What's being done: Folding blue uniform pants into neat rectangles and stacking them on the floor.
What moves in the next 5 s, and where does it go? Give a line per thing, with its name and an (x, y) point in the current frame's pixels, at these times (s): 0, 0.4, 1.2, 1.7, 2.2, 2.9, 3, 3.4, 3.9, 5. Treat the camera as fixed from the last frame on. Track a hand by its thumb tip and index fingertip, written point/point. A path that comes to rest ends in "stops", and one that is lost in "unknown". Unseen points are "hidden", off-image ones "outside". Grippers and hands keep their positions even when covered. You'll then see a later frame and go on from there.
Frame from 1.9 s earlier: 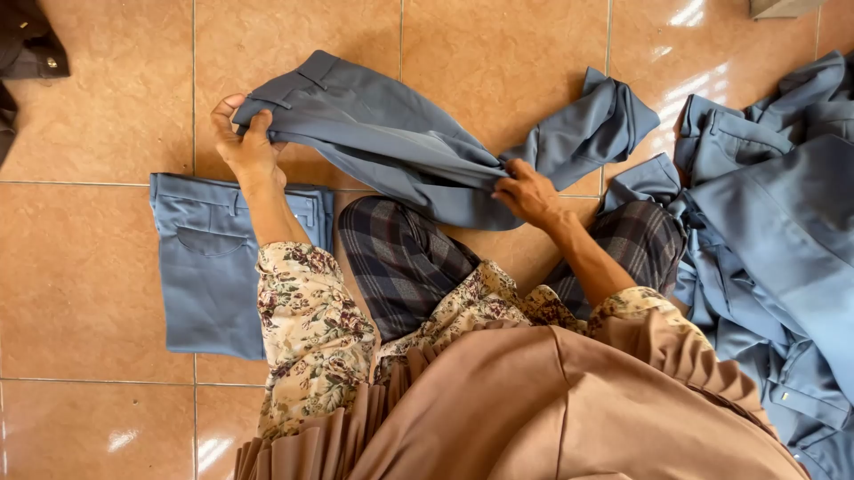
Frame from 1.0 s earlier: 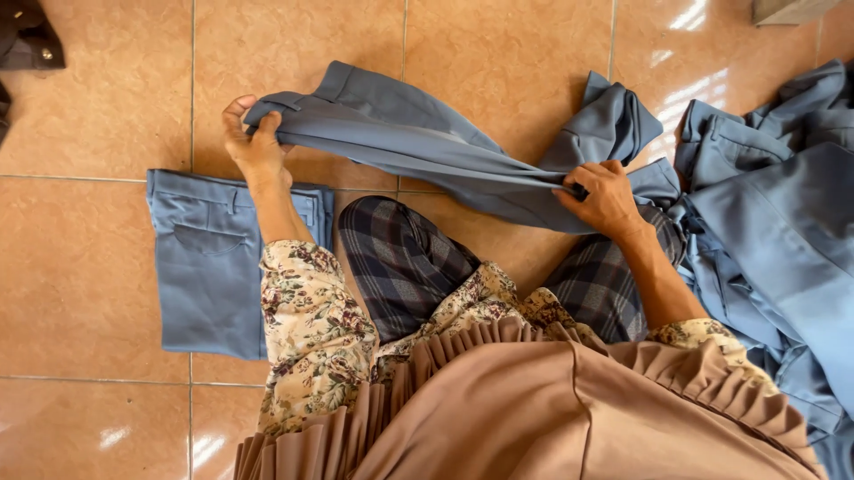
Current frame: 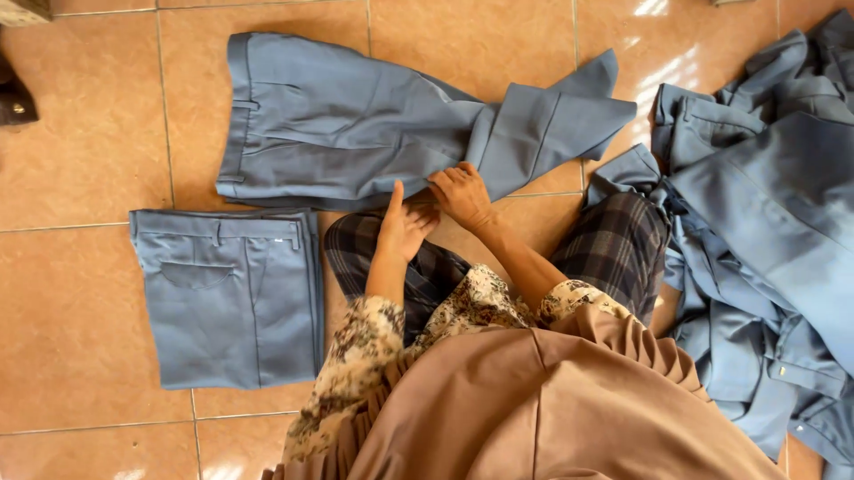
blue uniform pants: (414, 136) (402, 151) (352, 157) (335, 154) (322, 123) (367, 150) (369, 149) (366, 154) (361, 152) (368, 155)
left hand: (397, 180)/(415, 196) (336, 148)/(335, 171) (244, 172)/(263, 166) (212, 174)/(235, 166) (177, 136)/(200, 126) (310, 197)/(296, 206) (346, 202)/(342, 185) (386, 218)/(389, 206) (374, 189)/(370, 183) (375, 210)/(379, 208)
right hand: (431, 182)/(435, 180) (477, 214)/(462, 177) (499, 217)/(498, 208) (538, 158)/(541, 158) (622, 112)/(613, 100) (564, 185)/(582, 167) (562, 188)/(585, 168) (562, 152)/(570, 153) (552, 9)/(550, 7) (586, 181)/(594, 184)

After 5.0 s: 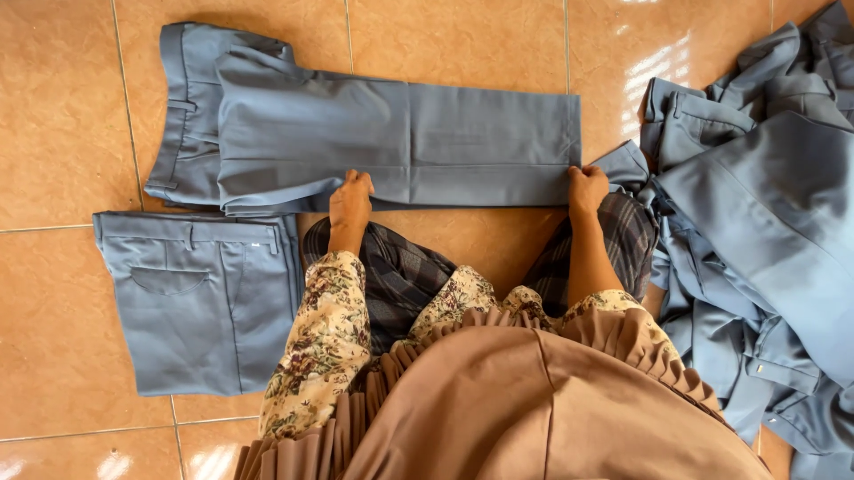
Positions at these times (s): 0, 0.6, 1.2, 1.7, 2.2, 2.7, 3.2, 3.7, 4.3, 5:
blue uniform pants: (354, 140) (356, 145) (398, 146) (448, 162) (444, 160) (383, 143) (381, 144) (406, 143) (486, 125) (466, 130)
left hand: (362, 197)/(366, 194) (366, 201)/(369, 198) (388, 203)/(390, 193) (430, 230)/(446, 201) (492, 264)/(508, 222) (457, 213)/(467, 199) (391, 193)/(386, 175) (427, 210)/(422, 186) (392, 163)/(408, 173) (402, 185)/(369, 187)
right hand: (572, 167)/(580, 170) (547, 175)/(564, 175) (650, 135)/(649, 135) (766, 126)/(757, 109) (688, 73)/(688, 58) (504, 164)/(514, 145) (542, 190)/(564, 174) (580, 160)/(583, 150) (437, 157)/(445, 124) (503, 222)/(505, 188)

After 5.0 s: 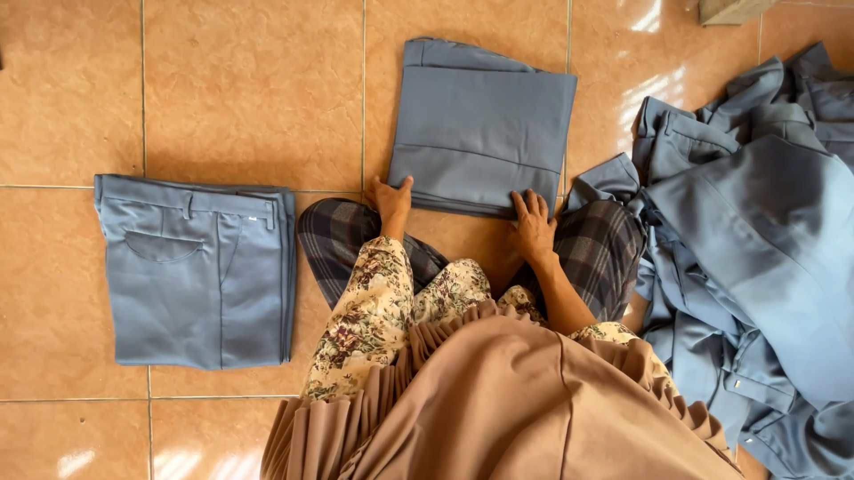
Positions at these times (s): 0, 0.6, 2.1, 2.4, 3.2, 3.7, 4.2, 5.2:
blue uniform pants: (483, 131) (453, 139) (449, 140) (461, 151) (340, 144) (200, 278) (206, 271) (174, 234)
left hand: (411, 179)/(377, 178) (403, 185)/(398, 189) (464, 206)/(450, 212) (469, 207)/(447, 213) (280, 233)/(270, 216) (231, 364)/(217, 366) (227, 356)/(217, 361) (266, 177)/(233, 165)
right hand: (509, 227)/(514, 193) (499, 220)/(500, 184) (495, 221)/(509, 211) (528, 153)/(522, 155) (401, 37)/(394, 27) (254, 215)/(279, 191) (274, 215)/(286, 187) (333, 167)/(327, 131)

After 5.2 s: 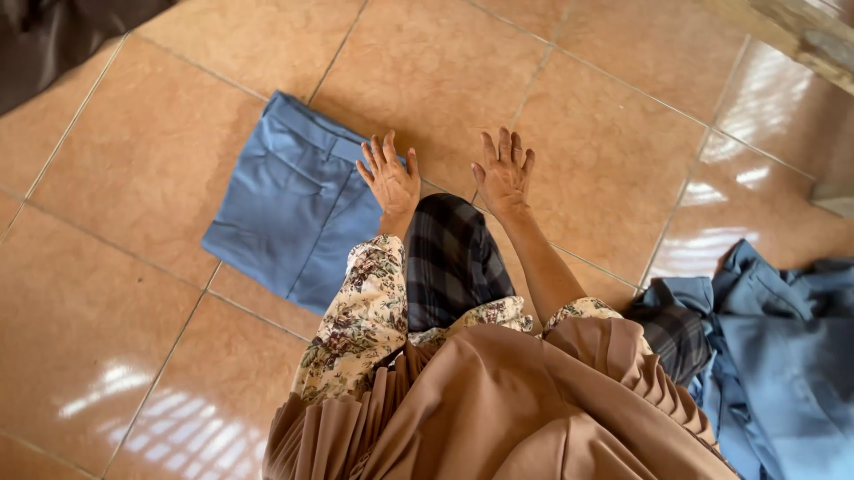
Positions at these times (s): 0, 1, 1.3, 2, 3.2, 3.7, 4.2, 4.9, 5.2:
blue uniform pants: (794, 373) (794, 373) (794, 373) (775, 389) (804, 372) (785, 358) (751, 357) (747, 350) (750, 361)
left hand: (412, 152)/(391, 131) (662, 239)/(674, 213) (687, 308)/(707, 287) (689, 361)/(722, 347) (769, 354)/(793, 345) (657, 185)/(636, 163) (572, 188)/(538, 172) (569, 194)/(548, 196) (551, 213)/(532, 215)
right hand: (473, 165)/(485, 132) (697, 276)/(738, 273) (760, 396)/(802, 411) (852, 475)/(848, 474) (622, 327)/(620, 331) (756, 364)/(791, 365) (694, 281)/(716, 281) (661, 229)/(687, 230) (649, 226)/(670, 229)

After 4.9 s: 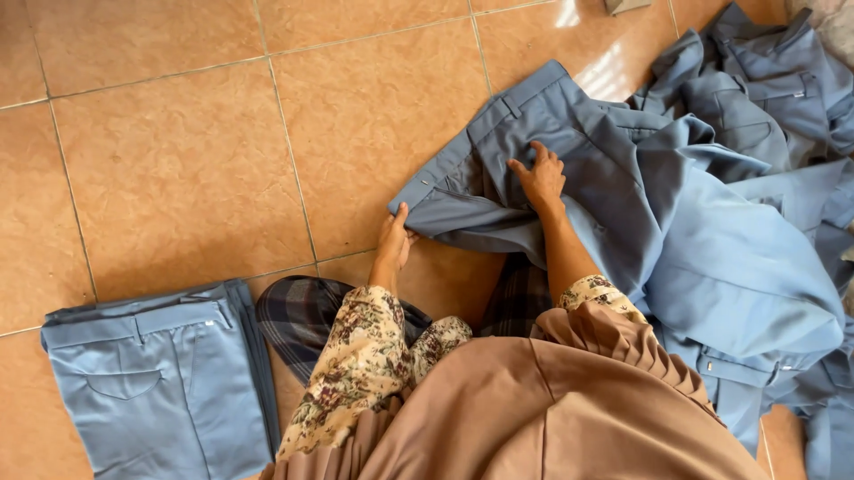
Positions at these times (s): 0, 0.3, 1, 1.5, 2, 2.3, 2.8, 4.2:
blue uniform pants: (640, 220) (652, 226) (623, 224) (593, 225) (493, 183) (481, 192) (494, 186) (306, 187)
left hand: (404, 195)/(399, 202) (406, 219)/(401, 225) (379, 174)/(388, 181) (361, 170)/(342, 181) (236, 223)/(211, 233) (228, 238)/(206, 252) (386, 224)/(382, 242) (333, 223)/(342, 252)
right hand: (511, 162)/(533, 146) (504, 162)/(523, 152) (411, 215)/(419, 211) (441, 235)/(436, 229) (433, 227)/(425, 228) (419, 277)/(421, 276) (408, 250)/(415, 254) (423, 212)/(430, 217)

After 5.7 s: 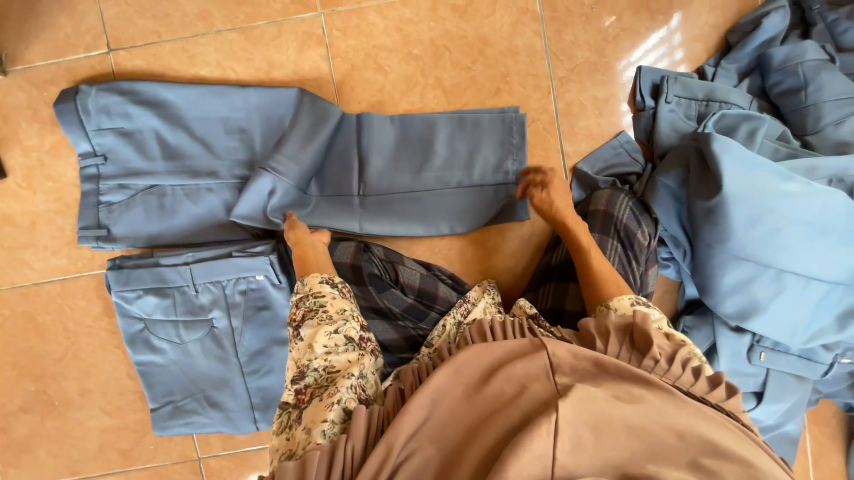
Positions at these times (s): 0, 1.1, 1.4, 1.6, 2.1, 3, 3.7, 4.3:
blue uniform pants: (307, 163) (315, 167) (312, 171) (308, 172) (319, 179) (381, 185) (358, 167) (429, 154)
left hand: (285, 210)/(296, 223) (290, 219)/(294, 233) (290, 214)/(293, 229) (290, 212)/(294, 225) (310, 222)/(279, 244) (535, 284)/(533, 250) (376, 214)/(368, 207) (459, 219)/(450, 200)
right hand: (529, 186)/(516, 191) (510, 135)/(521, 128) (509, 166)/(539, 154) (499, 192)/(528, 183) (540, 150)/(552, 139) (477, 132)/(499, 101) (510, 214)/(524, 199) (571, 140)/(581, 113)

